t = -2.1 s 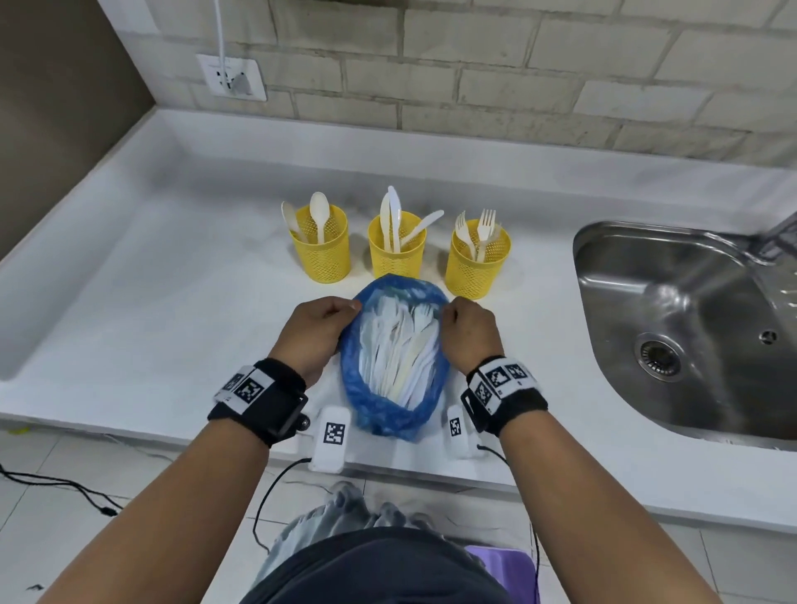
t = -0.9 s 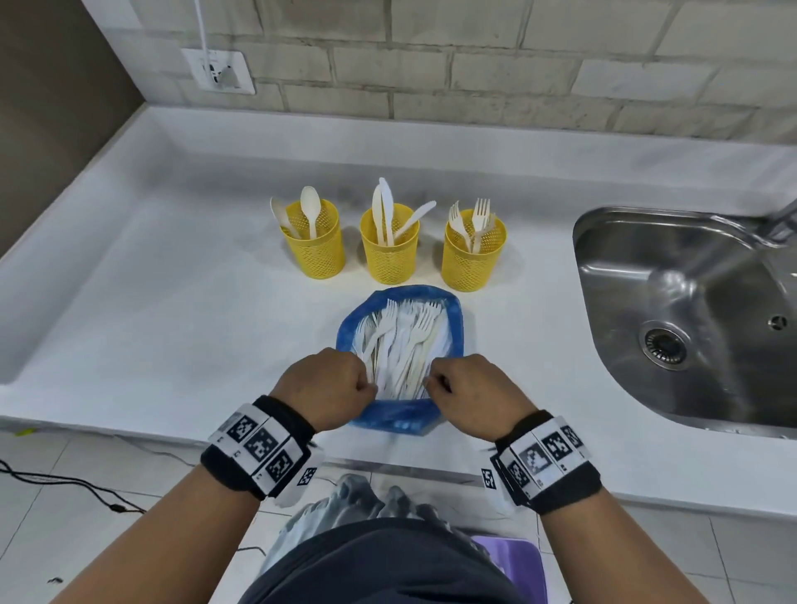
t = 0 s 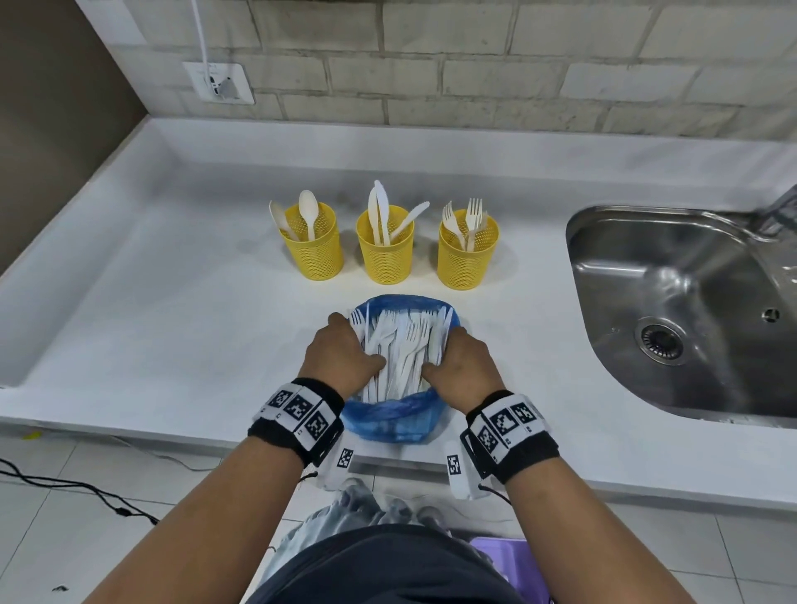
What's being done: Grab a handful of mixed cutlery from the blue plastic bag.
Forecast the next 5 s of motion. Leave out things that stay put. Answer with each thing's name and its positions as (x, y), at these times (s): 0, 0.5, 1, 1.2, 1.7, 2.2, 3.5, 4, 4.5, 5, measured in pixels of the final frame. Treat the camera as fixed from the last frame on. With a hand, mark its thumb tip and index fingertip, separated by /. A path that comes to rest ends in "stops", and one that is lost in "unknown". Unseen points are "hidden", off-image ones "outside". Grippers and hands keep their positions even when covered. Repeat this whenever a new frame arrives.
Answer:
bunch of mixed white plastic cutlery: (400, 352) (396, 351) (389, 345) (391, 345) (390, 342) (393, 338) (391, 339) (397, 333) (405, 325) (412, 320)
left hand: (379, 358)/(350, 338) (382, 358)/(364, 343) (372, 341)/(361, 341) (381, 346)/(359, 338) (373, 335)/(373, 345) (375, 336)/(376, 341) (376, 336)/(371, 340) (380, 335)/(378, 327) (422, 321)/(417, 317) (420, 324)/(424, 313)
right hand: (429, 364)/(442, 351) (406, 354)/(430, 366) (388, 349)/(422, 351) (395, 352)/(421, 351) (402, 343)/(421, 350) (418, 323)/(429, 334) (408, 333)/(430, 338) (411, 332)/(423, 341) (419, 319)/(422, 317) (423, 309)/(422, 314)

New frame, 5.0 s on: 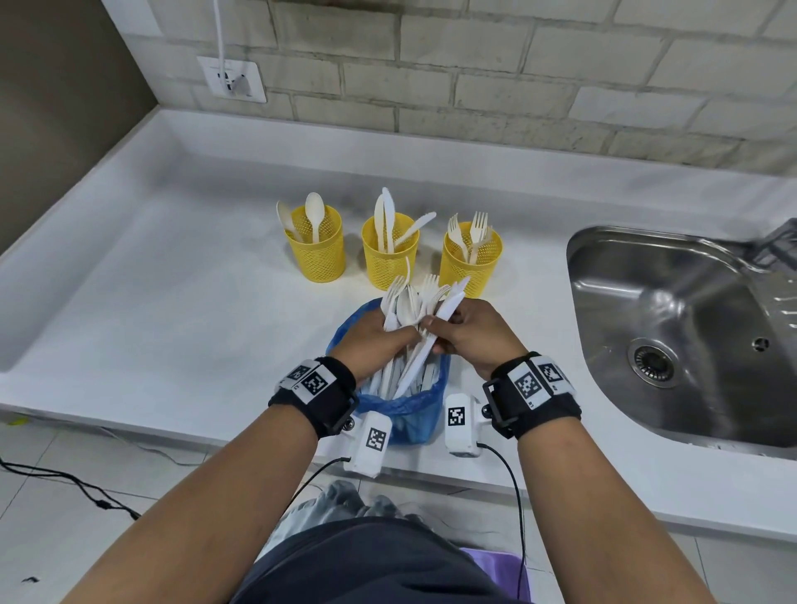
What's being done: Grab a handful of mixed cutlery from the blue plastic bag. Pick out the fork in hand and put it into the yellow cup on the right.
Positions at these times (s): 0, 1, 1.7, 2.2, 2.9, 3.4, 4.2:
bunch of mixed white plastic cutlery: (412, 329) (391, 314) (406, 259) (402, 260) (410, 275) (409, 277) (391, 275)
left hand: (420, 333)/(425, 323) (416, 307)/(412, 297) (443, 274)/(438, 261) (441, 278)/(438, 258) (443, 307)/(435, 292) (433, 302)/(428, 290) (415, 291)/(416, 271)
right hand: (424, 319)/(423, 324) (423, 330)/(413, 301) (385, 338)/(389, 343) (418, 331)/(393, 293) (408, 309)/(392, 289) (469, 272)/(449, 208) (425, 229)/(412, 194)

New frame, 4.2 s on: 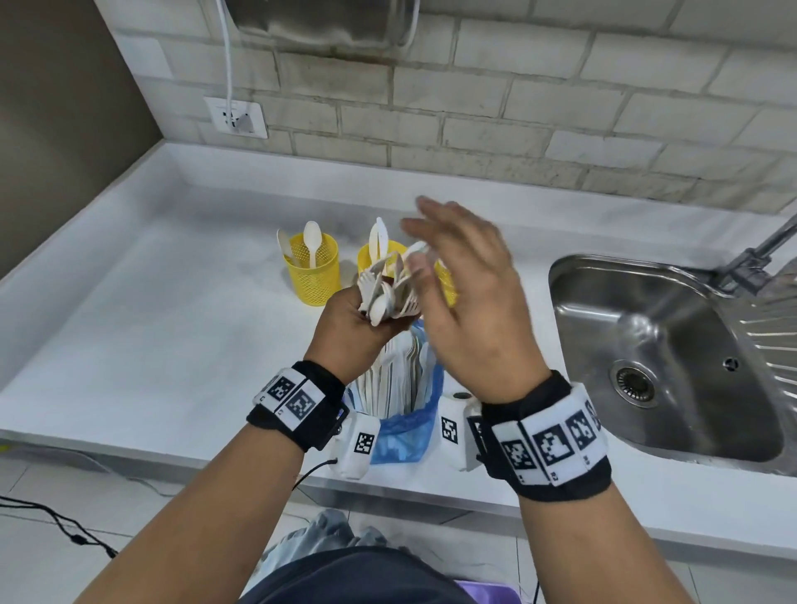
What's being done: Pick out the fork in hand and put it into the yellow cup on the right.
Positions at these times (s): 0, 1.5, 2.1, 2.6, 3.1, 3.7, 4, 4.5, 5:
bunch of mixed white plastic cutlery: (387, 296) (297, 231) (300, 231) (295, 219) (284, 222) (279, 227) (284, 234) (292, 244) (303, 240)
bunch of white plastic forks: hidden hidden (336, 167) (367, 183) (331, 195) (318, 179) (336, 181) (352, 170) (375, 169)
left hand: (409, 311)/(410, 293) (321, 251)/(313, 249) (329, 246)/(325, 236) (325, 237)/(321, 232) (314, 244)/(309, 239) (309, 250)/(305, 238) (311, 258)/(309, 250) (314, 272)/(311, 270) (329, 266)/(320, 272)
right hand: (420, 254)/(409, 224) (312, 243)/(310, 241) (359, 155)/(354, 155) (322, 174)/(337, 180) (318, 200)/(304, 179) (314, 180)/(298, 166) (299, 186)/(300, 176) (321, 159)/(338, 179) (357, 144)/(326, 179)

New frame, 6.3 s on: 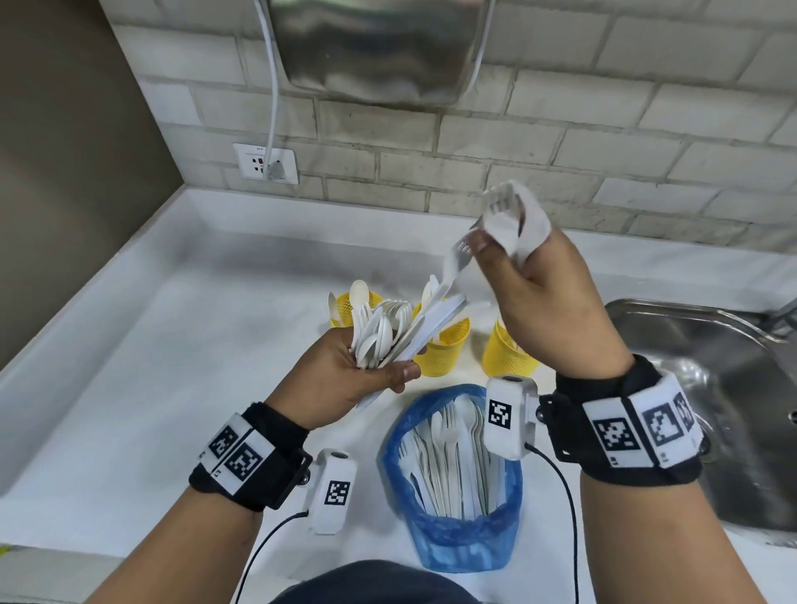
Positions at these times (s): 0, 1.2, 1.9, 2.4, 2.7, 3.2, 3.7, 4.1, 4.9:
bunch of mixed white plastic cutlery: (389, 334) (373, 331) (373, 327) (379, 328) (381, 314) (374, 321) (379, 325) (378, 328) (395, 323)
bunch of white plastic forks: (511, 230) (440, 273) (494, 248) (519, 249) (600, 242) (438, 277) (453, 253) (451, 251) (651, 238)
left hand: (409, 367)/(407, 368) (397, 345)/(390, 346) (394, 333)/(396, 310) (405, 336)/(405, 338) (403, 333)/(396, 343) (401, 342)/(393, 350) (405, 344)/(398, 348) (406, 345)/(400, 344) (388, 356)/(391, 342)
right hand: (483, 234)/(469, 238) (407, 308)/(427, 310) (447, 256)/(452, 267) (493, 227)/(460, 262) (585, 196)/(543, 245) (419, 296)/(409, 297) (429, 258)/(423, 254) (405, 283)/(440, 323) (567, 184)/(573, 209)

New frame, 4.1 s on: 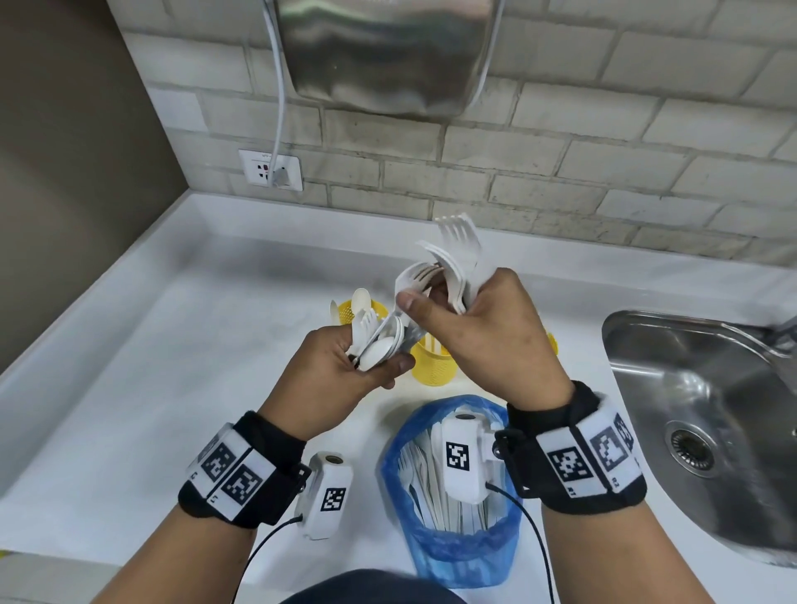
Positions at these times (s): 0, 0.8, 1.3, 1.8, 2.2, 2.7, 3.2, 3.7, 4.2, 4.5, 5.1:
bunch of mixed white plastic cutlery: (380, 339) (396, 335) (389, 336) (397, 327) (393, 327) (400, 325) (402, 334) (404, 331) (381, 319) (370, 320) (349, 327)
bunch of white plastic forks: (455, 265) (652, 260) (451, 307) (497, 286) (575, 301) (621, 267) (464, 326) (550, 267) (589, 301) (572, 296) (539, 272)
left hand: (407, 357)/(402, 355) (389, 367)/(393, 353) (362, 354)/(367, 347) (386, 347)/(389, 329) (392, 344)/(382, 335) (369, 358)/(387, 314) (365, 365)/(397, 310) (380, 359)/(404, 313) (397, 333)/(414, 333) (394, 331)/(417, 326) (375, 310)/(384, 335)
right hand: (407, 296)/(442, 338) (572, 202)/(577, 226) (418, 325)/(431, 334) (434, 296)/(448, 334) (550, 263)/(527, 290) (516, 252)/(533, 271) (433, 321)/(431, 320) (473, 267)/(483, 323) (566, 266)/(578, 289) (562, 256)/(555, 282) (491, 230)/(470, 281)

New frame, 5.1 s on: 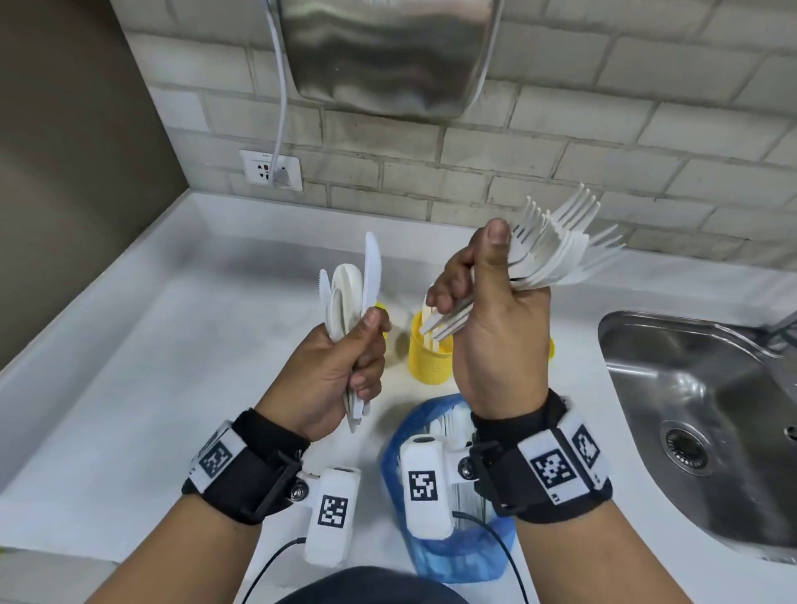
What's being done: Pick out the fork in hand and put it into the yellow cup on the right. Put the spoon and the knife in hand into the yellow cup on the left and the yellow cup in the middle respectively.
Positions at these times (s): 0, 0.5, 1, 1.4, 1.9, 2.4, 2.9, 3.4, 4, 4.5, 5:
bunch of mixed white plastic cutlery: (350, 323) (357, 354) (358, 349) (357, 339) (361, 337) (368, 336) (368, 336) (384, 339) (378, 338) stops
bunch of white plastic forks: hidden (438, 307) (473, 307) (585, 300) (561, 319) (538, 329) stops
bunch of white plastic knives: hidden hidden hidden hidden hidden hidden hidden (408, 312) (415, 311) (425, 310) (536, 298)
left hand: (376, 306)/(385, 330) (378, 323)/(402, 335) (383, 328)/(392, 347) (381, 328)/(393, 341) (384, 333)/(394, 344) (390, 333)/(400, 349) (390, 334)/(403, 348) (408, 343)/(424, 356) (404, 333)/(421, 349) (406, 331)/(416, 379) (402, 328)/(423, 350)
right hand: (490, 227)/(470, 277) (381, 293)/(384, 309) (425, 299)/(428, 326) (535, 279)/(532, 319) (523, 311)/(534, 333) (520, 325)/(530, 339) (502, 317)/(538, 299) (405, 306)/(415, 305) (425, 305)/(428, 300) (424, 298)/(415, 320) (567, 266)/(553, 273)

